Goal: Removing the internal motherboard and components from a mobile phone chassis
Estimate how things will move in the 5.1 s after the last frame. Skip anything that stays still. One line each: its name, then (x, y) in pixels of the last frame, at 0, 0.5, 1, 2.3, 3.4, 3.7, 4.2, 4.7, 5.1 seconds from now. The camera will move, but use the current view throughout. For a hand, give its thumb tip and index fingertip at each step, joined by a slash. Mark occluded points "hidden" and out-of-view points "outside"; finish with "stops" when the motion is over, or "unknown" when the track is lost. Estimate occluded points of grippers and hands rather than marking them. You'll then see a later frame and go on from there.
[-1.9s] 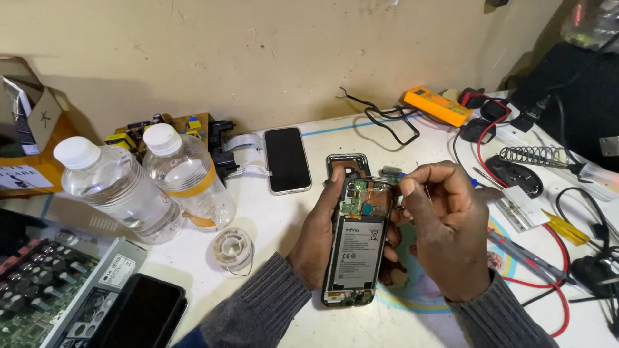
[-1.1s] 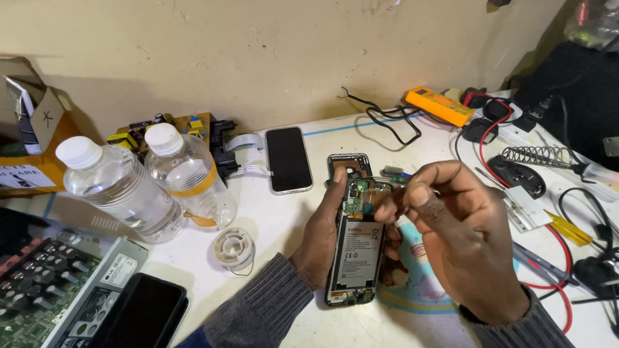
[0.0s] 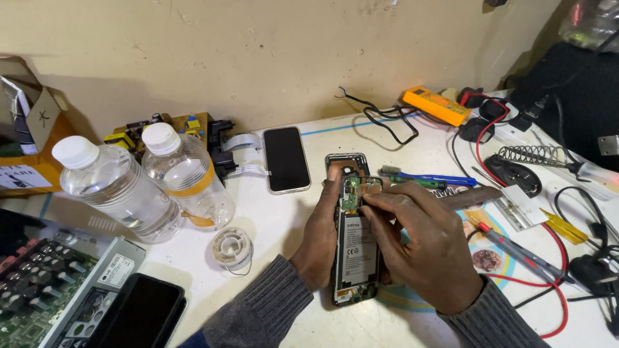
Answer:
opened Infinix phone chassis with battery and motherboard: (357, 241) (358, 241) (354, 239) (342, 220) (364, 215) (362, 219) (359, 221) (346, 219) (373, 277)
thin metal pin tool: (361, 199) (371, 194) (378, 191) hidden hidden hidden hidden hidden hidden
left hand: (335, 169)/(389, 183) (334, 169)/(387, 183) (328, 168)/(390, 199) (298, 150)/(377, 174) (365, 194)/(346, 233) (364, 196)/(362, 229) (377, 201)/(372, 206) (363, 196)/(365, 194) (403, 287)/(384, 218)
right hand: (369, 209)/(365, 194) (383, 199)/(379, 189) (386, 192)/(383, 190) (357, 235)/(354, 246) (389, 224)/(385, 247) (386, 228)/(386, 255) (387, 228)/(390, 256) (413, 196)/(399, 191) (390, 247)/(400, 226)

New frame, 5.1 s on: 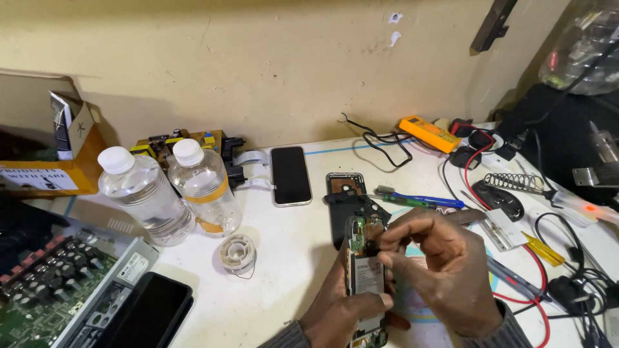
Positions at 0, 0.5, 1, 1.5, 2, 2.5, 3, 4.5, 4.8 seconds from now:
opened Infinix phone chassis with battery and motherboard: (366, 282) (369, 291) (370, 295) (363, 286) (359, 279) (360, 274) (364, 279) (357, 272) (350, 276)
thin metal pin tool: hidden hidden hidden hidden hidden (407, 220) (405, 227) (386, 227) (388, 226)
left hand: (392, 290)/(378, 231) (398, 313)/(376, 218) (396, 313)/(381, 221) (388, 290)/(391, 253) (375, 277)/(386, 251) (379, 250)/(385, 234) (383, 256)/(390, 254) (372, 245)/(380, 228) (363, 239)/(376, 240)
right hand: (381, 254)/(390, 236) (378, 265)/(380, 251) (377, 267)/(377, 257) (375, 258)/(372, 238) (355, 268)/(348, 263) (417, 213)/(427, 204) (415, 212)/(420, 208) (400, 227)/(417, 225) (405, 221)/(417, 224)

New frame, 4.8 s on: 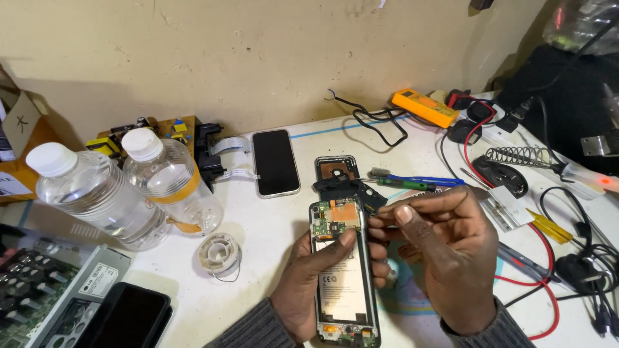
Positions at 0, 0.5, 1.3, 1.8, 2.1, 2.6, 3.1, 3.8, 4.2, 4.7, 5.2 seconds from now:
thin metal pin tool: (384, 217) (372, 226) (373, 226) (373, 227) (369, 227) stops
left hand: (356, 232)/(371, 231) (345, 235)/(364, 246) (349, 235)/(368, 238) (354, 236)/(379, 237) (357, 242)/(375, 237) (354, 229)/(377, 235) (355, 228)/(377, 237) (358, 233)/(372, 237) (357, 233)/(370, 240) (358, 233)/(375, 243) (346, 220)/(358, 212)
right hand: (403, 210)/(416, 212) (393, 229)/(416, 235) (392, 231)/(416, 235) (392, 230)/(415, 234) (388, 234)/(412, 235) (384, 235)/(418, 240) (387, 232)/(421, 239) (388, 231)/(420, 237) (387, 230)/(422, 241) (389, 230)/(422, 240) (374, 233)/(418, 205)

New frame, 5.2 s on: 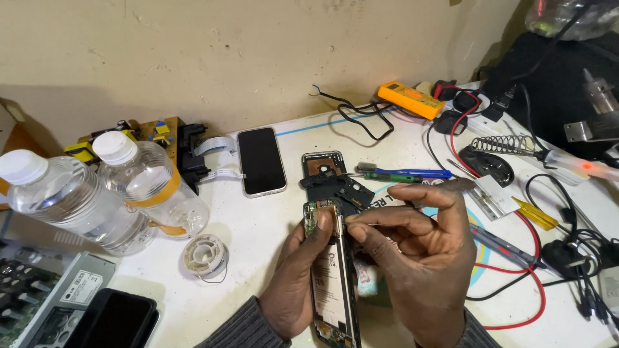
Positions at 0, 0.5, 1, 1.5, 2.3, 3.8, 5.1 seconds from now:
opened Infinix phone chassis with battery and motherboard: (331, 276) (324, 268) (325, 270) (327, 270) (328, 269) (330, 261) (328, 259)
thin metal pin tool: (348, 224) (329, 231) (331, 232) (333, 230) (336, 231) (350, 218) (352, 214)
left hand: (328, 216)/(342, 208) (314, 203)/(332, 208) (318, 208)/(336, 201) (321, 208)/(334, 203) (321, 207)/(331, 214) (347, 232)/(330, 197) (346, 231)/(324, 201)
right hand: (354, 228)/(397, 198) (338, 244)/(358, 253) (340, 240)/(359, 247) (342, 236)/(361, 246) (344, 241)/(363, 249) (362, 223)/(379, 225) (358, 221)/(374, 224)

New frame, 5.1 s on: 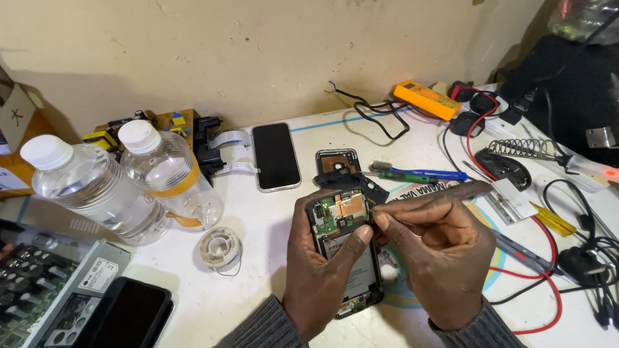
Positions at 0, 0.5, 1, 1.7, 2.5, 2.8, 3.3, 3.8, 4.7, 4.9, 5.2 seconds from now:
opened Infinix phone chassis with battery and motherboard: (347, 255) (348, 256) (352, 255) (353, 253) (346, 267) (346, 266) (344, 271) stops
thin metal pin tool: (372, 211) (369, 216) (373, 216) (376, 221) (371, 227) (371, 227) (372, 232) stops
left hand: (366, 227)/(344, 197) (366, 225)/(343, 196) (372, 237)/(346, 196) (373, 242)/(350, 195) (357, 230)/(363, 216) (360, 230)/(365, 209) (356, 236)/(360, 210) (354, 233)/(360, 206) (351, 230)/(350, 200) (354, 231)/(362, 209) (354, 231)/(361, 207)
right hand: (377, 219)/(395, 222) (373, 221)/(387, 233) (377, 220)/(391, 233) (381, 223)/(385, 245) (379, 232)/(396, 244) (377, 233)/(392, 243) (384, 240)/(408, 241) (379, 241)/(405, 248) (371, 237)/(389, 256) (377, 241)/(398, 250) (373, 242)/(397, 253)

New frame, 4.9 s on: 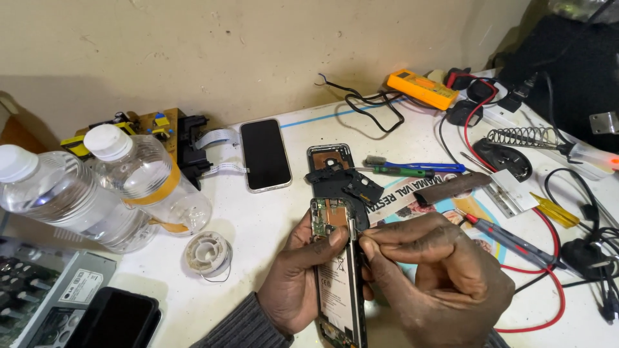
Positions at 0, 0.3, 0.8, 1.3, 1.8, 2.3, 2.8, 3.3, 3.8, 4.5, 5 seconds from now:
opened Infinix phone chassis with battery and motherboard: (338, 275) (338, 275) (337, 275) (336, 274) (337, 269) (340, 266) (340, 259) (339, 262) (344, 269) (347, 274) (348, 277)
thin metal pin tool: (359, 234) (358, 235) (359, 236) (359, 236) (363, 233) (364, 231) (366, 215) (377, 199) (376, 203) (377, 206) (375, 211)
left hand: (344, 232)/(352, 208) (344, 232)/(352, 205) (345, 231)/(348, 199) (343, 231)/(349, 204) (350, 232)/(351, 203) (350, 227)/(343, 192) (361, 235)/(341, 185) (360, 243)/(346, 187) (370, 248)/(357, 189) (373, 251)/(360, 191) (375, 255)/(364, 196)
right hand: (366, 244)/(387, 254) (362, 245)/(386, 257) (363, 243)/(385, 259) (360, 244)/(385, 260) (369, 238)/(392, 248) (371, 231)/(375, 250) (372, 222)/(388, 231) (392, 202)/(402, 202) (388, 210)/(406, 211) (388, 212)/(416, 214) (389, 218)/(411, 226)

